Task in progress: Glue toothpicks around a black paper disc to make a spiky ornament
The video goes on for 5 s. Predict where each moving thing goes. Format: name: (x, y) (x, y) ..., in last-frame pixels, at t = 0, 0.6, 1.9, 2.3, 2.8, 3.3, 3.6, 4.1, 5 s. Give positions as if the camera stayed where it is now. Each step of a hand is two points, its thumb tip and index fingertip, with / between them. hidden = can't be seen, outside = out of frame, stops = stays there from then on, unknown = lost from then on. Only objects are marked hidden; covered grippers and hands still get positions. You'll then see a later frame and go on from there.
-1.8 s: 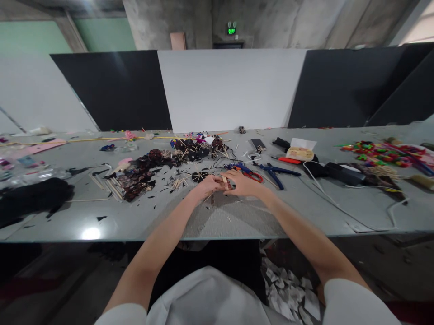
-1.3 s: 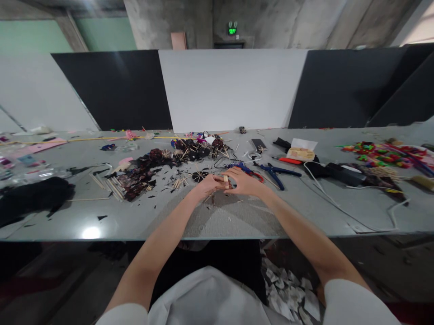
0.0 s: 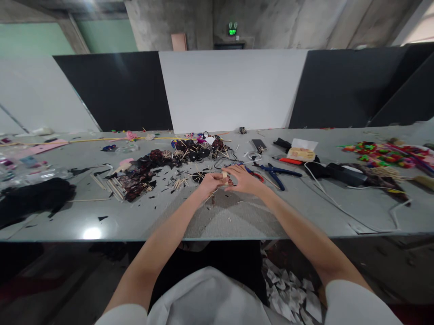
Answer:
blue-handled cutting pliers: (274, 172) (274, 172) (251, 160) (234, 171) (234, 174) (233, 175) (233, 175) stops
left hand: (230, 180)/(228, 179) (223, 172)/(221, 173) (225, 174)/(224, 174) (229, 180)/(227, 179) (229, 181)/(227, 181) (227, 183)/(226, 182) (226, 183)/(224, 181) (227, 184)/(224, 182) (227, 181)/(220, 172)
right hand: (224, 189)/(220, 169) (244, 168)/(249, 163) (249, 166)/(250, 157) (238, 178)/(235, 168) (239, 182)/(235, 171) (238, 182)/(237, 174) (236, 180)/(236, 173) (234, 180)/(238, 175) (237, 173)/(240, 177)

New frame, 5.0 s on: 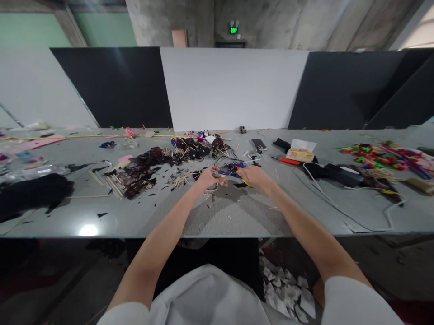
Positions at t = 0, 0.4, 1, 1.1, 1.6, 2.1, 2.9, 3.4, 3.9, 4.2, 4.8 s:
bundle of toothpicks: (222, 180) (222, 179) (221, 179) (221, 179) (222, 176) (217, 170) (217, 168) (220, 170) (220, 177) (221, 176) (223, 174)
blue-handled cutting pliers: (231, 173) (230, 174) (230, 174) (230, 174) (237, 166) (236, 166) (232, 166) (234, 165) (234, 170) stops
left hand: (227, 180)/(220, 171) (228, 180)/(221, 171) (227, 180)/(219, 172) (227, 180)/(219, 172) (225, 178)/(220, 172) (222, 171)/(219, 170) (220, 166)/(220, 169) (223, 167)/(222, 172) (228, 181)/(226, 183) (225, 186)/(222, 189) (226, 188)/(225, 190)
right hand: (237, 172)/(239, 176) (238, 171)/(241, 177) (237, 171)/(240, 177) (237, 171)/(241, 177) (242, 165)/(244, 172) (238, 168)/(243, 174) (221, 174)/(223, 173) (223, 172)/(226, 173) (228, 181)/(232, 180) (228, 183)/(231, 182) (229, 184)/(232, 184)

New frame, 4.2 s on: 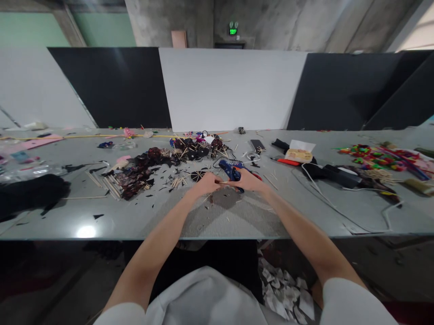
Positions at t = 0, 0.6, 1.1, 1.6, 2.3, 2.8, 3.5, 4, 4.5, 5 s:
bundle of toothpicks: (219, 177) (221, 175) (223, 173) (224, 173) (218, 169) (217, 167) (217, 167) (207, 162) (210, 165) (218, 169)
blue-handled cutting pliers: (231, 172) (231, 172) (237, 162) (232, 167) (225, 169) (227, 170) (228, 172) (246, 159) (232, 179) (233, 193)
left hand: (223, 187)/(221, 190) (225, 189)/(223, 191) (225, 175)/(222, 181) (228, 173)/(226, 180) (222, 170)/(221, 174) (222, 169)/(219, 174) (221, 171)/(221, 174) (211, 161)/(211, 167) (214, 164)/(214, 170) (222, 170)/(220, 176)
right hand: (227, 184)/(230, 183) (227, 185)/(230, 185) (232, 169)/(234, 169) (226, 172)/(239, 163) (226, 176)/(229, 171) (228, 174)/(224, 179) (229, 179)/(219, 180) (242, 159)/(239, 167) (232, 185)/(238, 178) (226, 178)/(229, 168)

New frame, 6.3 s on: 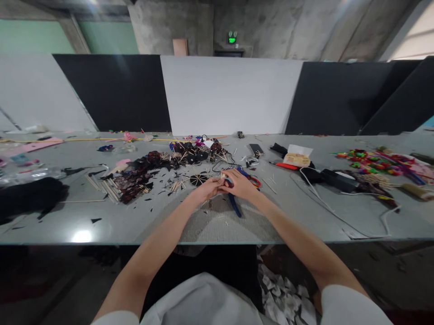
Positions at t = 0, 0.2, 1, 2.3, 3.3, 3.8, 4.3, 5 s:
bundle of toothpicks: (222, 179) (223, 179) (223, 183) (219, 181) (222, 192) (220, 177) stops
left hand: (227, 179)/(226, 185) (227, 180)/(226, 185) (225, 178)/(226, 183) (222, 176)/(221, 181) (227, 195)/(224, 197) (222, 176)/(222, 181) stops
right hand: (220, 188)/(219, 172) (220, 189)/(218, 171) (221, 191)/(219, 177) (227, 209)/(226, 207) (225, 194)/(226, 188) (217, 187)/(218, 169) (219, 187)/(218, 173) (219, 190)/(220, 174)

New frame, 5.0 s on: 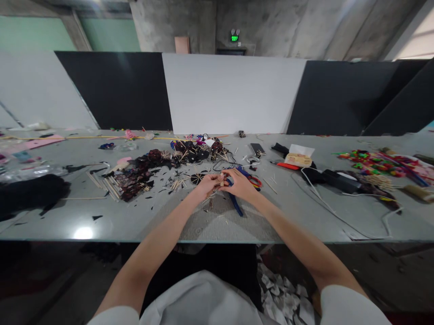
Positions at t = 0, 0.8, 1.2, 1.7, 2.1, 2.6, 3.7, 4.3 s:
bundle of toothpicks: (222, 178) (224, 178) (222, 175) (215, 171) (216, 171) (215, 171) (218, 174) (220, 175)
left hand: (226, 175)/(226, 180) (227, 181)/(226, 183) (227, 179)/(225, 180) (219, 172)/(218, 174) (221, 172)/(220, 175) (220, 172)/(220, 173) (225, 176)/(222, 178) (227, 181)/(223, 182)
right hand: (220, 189)/(220, 173) (220, 189)/(219, 174) (220, 190)/(221, 166) (228, 200)/(234, 187) (221, 182)/(221, 175) (221, 182)/(219, 176) (222, 182)/(222, 170) (219, 185)/(218, 172)

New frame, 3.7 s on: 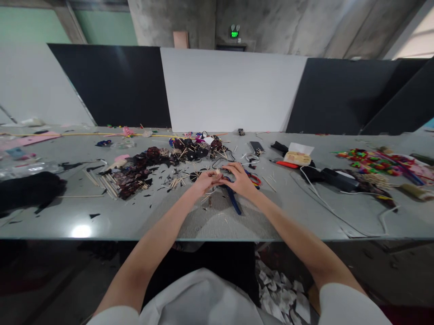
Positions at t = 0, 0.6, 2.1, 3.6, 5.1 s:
bundle of toothpicks: (218, 172) (220, 173) (217, 172) (210, 168) (214, 176)
blue-handled cutting pliers: (231, 195) (231, 195) (231, 195) (231, 184) (227, 174)
left hand: (224, 175)/(221, 176) (226, 179)/(222, 180) (223, 174)/(222, 178) (215, 169)/(214, 172) (222, 177)/(219, 179)
right hand: (221, 180)/(221, 168) (218, 183)/(217, 170) (224, 178)/(229, 170) (238, 189)/(236, 183) (233, 181)/(233, 172)

